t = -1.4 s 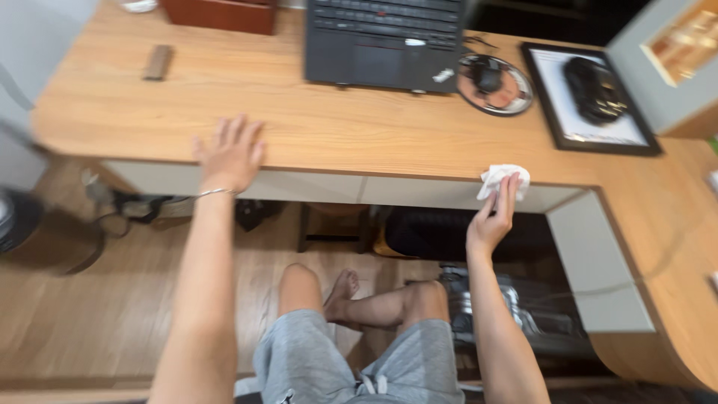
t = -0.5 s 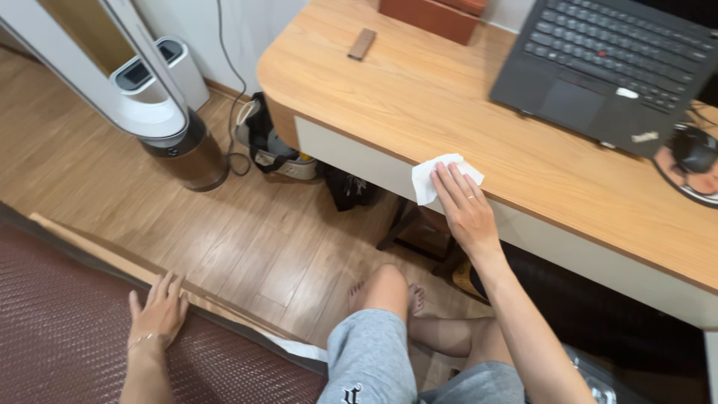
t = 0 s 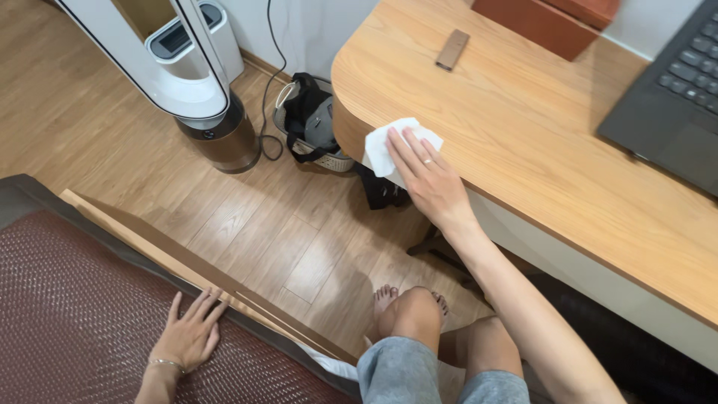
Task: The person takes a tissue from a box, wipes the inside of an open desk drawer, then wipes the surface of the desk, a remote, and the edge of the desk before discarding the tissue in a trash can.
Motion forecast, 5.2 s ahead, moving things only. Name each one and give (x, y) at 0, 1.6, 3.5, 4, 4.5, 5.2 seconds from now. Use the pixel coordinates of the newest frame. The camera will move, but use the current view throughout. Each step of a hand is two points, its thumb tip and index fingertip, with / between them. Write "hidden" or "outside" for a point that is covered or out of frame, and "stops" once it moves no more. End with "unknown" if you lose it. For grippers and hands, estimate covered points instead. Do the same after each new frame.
white tissue: (397, 146) (428, 189) outside outside (661, 305) (568, 270)
left hand: (222, 325)/(233, 292) (195, 295)/(202, 277) unknown
right hand: (412, 167)/(393, 139) (436, 215)/(418, 196) outside outside (657, 301)/(670, 306) (560, 261)/(570, 258)

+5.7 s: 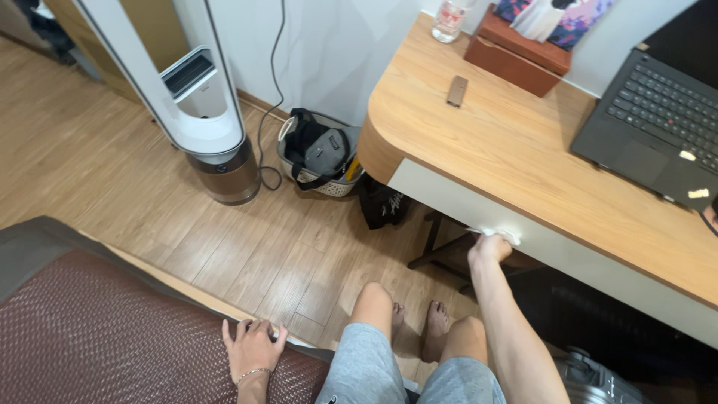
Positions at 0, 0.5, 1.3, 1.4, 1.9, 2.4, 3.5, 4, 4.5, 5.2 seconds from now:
white tissue: (500, 233) (402, 190) (390, 187) (380, 182) (353, 171) (407, 176) (387, 137) (375, 100) (307, 98) (10, 88)
left hand: (280, 324)/(268, 334) (285, 327)/(273, 336) (291, 327)/(279, 335) (291, 326)/(280, 334) (288, 322)/(277, 324) (292, 312)/(280, 311) (241, 321)/(231, 326) (227, 223)/(235, 230) (106, 190)/(120, 196) outside
right hand: (503, 227)/(501, 221) (415, 191)/(414, 184) (394, 191)/(391, 183) (385, 190)/(381, 180) (369, 176)/(355, 154) (404, 179)/(400, 160) (405, 145)/(385, 115) (383, 101)/(373, 90) (315, 97)/(310, 94) (8, 79)/(10, 81)

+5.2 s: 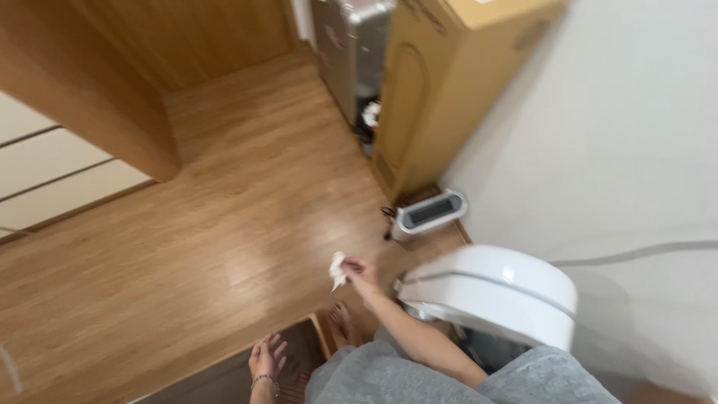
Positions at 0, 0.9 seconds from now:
white tissue: (338, 270) (334, 115)
left hand: (266, 331)/(272, 326) (249, 204)/(256, 206)
right hand: (340, 266)/(339, 261) (340, 119)/(345, 118)

